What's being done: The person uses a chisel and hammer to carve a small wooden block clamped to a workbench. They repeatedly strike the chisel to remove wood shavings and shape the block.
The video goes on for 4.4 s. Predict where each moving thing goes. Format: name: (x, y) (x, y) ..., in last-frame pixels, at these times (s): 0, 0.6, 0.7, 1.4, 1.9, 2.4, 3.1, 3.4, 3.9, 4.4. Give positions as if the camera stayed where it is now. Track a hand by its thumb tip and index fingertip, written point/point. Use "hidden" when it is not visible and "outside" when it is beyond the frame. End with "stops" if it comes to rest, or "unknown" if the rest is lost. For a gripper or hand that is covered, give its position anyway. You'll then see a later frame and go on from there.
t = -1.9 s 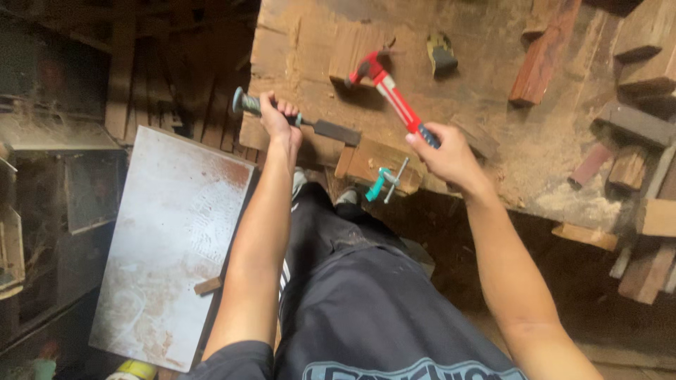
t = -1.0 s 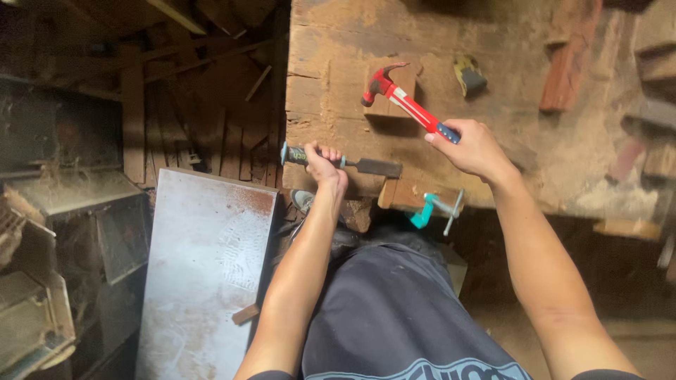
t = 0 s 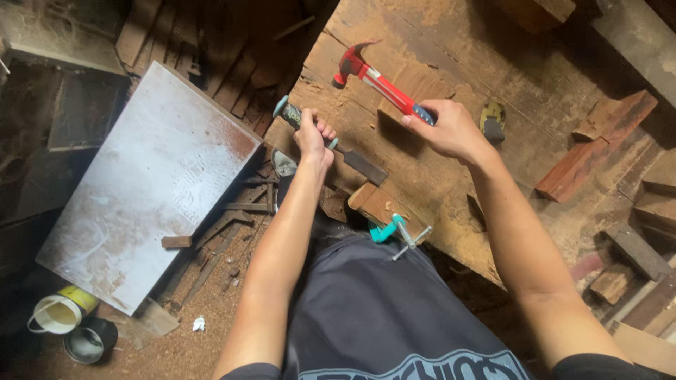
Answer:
red claw hammer: (384, 88) (388, 99) (389, 90) (294, 17) (284, 32) (289, 36) (274, 20) (288, 41) (273, 19) outside
left hand: (312, 109)/(316, 120) (316, 108)/(321, 117) (316, 110)/(321, 118) (321, 106)/(323, 116) (325, 106)/(325, 115) (324, 107)/(327, 115) (324, 104)/(326, 115) stops
right hand: (405, 121)/(419, 123) (408, 127)/(419, 130) (410, 127)/(421, 128) (351, 44)/(355, 36) (331, 33)/(335, 12) (334, 30)/(331, 7) (318, 16)/outside (328, 19)/(325, 4) (321, 25)/(329, 3) (335, 13)/outside

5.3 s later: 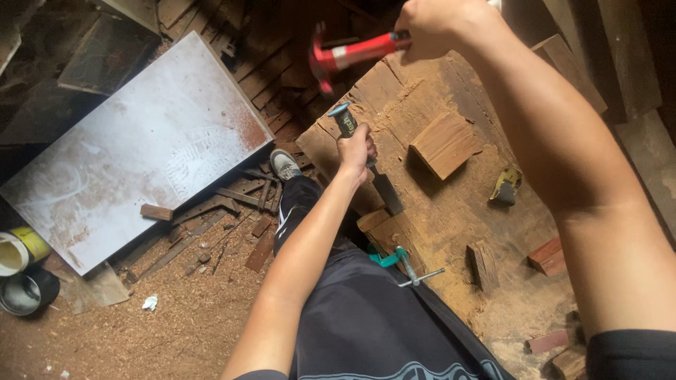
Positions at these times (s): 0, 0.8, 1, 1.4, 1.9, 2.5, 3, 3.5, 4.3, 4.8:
red claw hammer: (357, 52) (367, 4) (358, 46) (346, 4) (354, 67) (353, 0) (355, 49) (351, 29) (363, 22) (357, 11)
right hand: (406, 67)/(412, 48) (386, 35)/(404, 26) (404, 52)/(405, 36) (389, 35)/(401, 20) (399, 59)/(409, 47) (388, 36)/(397, 19) (407, 64)/(417, 49) (397, 61)/(404, 40) (407, 54)/(416, 31) (391, 43)/(407, 34)

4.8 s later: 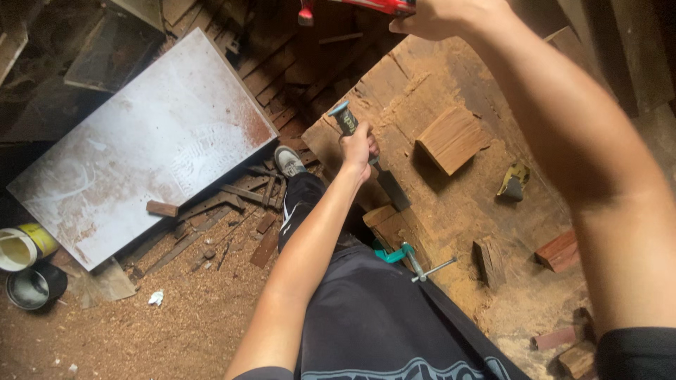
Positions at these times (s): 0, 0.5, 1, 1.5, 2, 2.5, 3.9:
red claw hammer: (364, 3) (344, 32) (378, 6) (361, 19) (371, 26) (420, 31) (490, 106)
wood chisel with grey-blue handle: (373, 159) (372, 159) (373, 158) (374, 156) (373, 158) (404, 147) (443, 148)
left hand: (369, 124)/(367, 133) (369, 123)/(368, 132) (369, 125)/(369, 135) (371, 122)/(370, 130) (370, 121)/(370, 131) (418, 107)/(414, 120) (471, 124)/(463, 130)
right hand: (399, 35)/(415, 27) (395, 52)/(402, 36) (403, 27)/(416, 18) (405, 52)/(416, 32) (415, 58)/(423, 34) (461, 68)/(471, 42) (476, 149)/(500, 155)

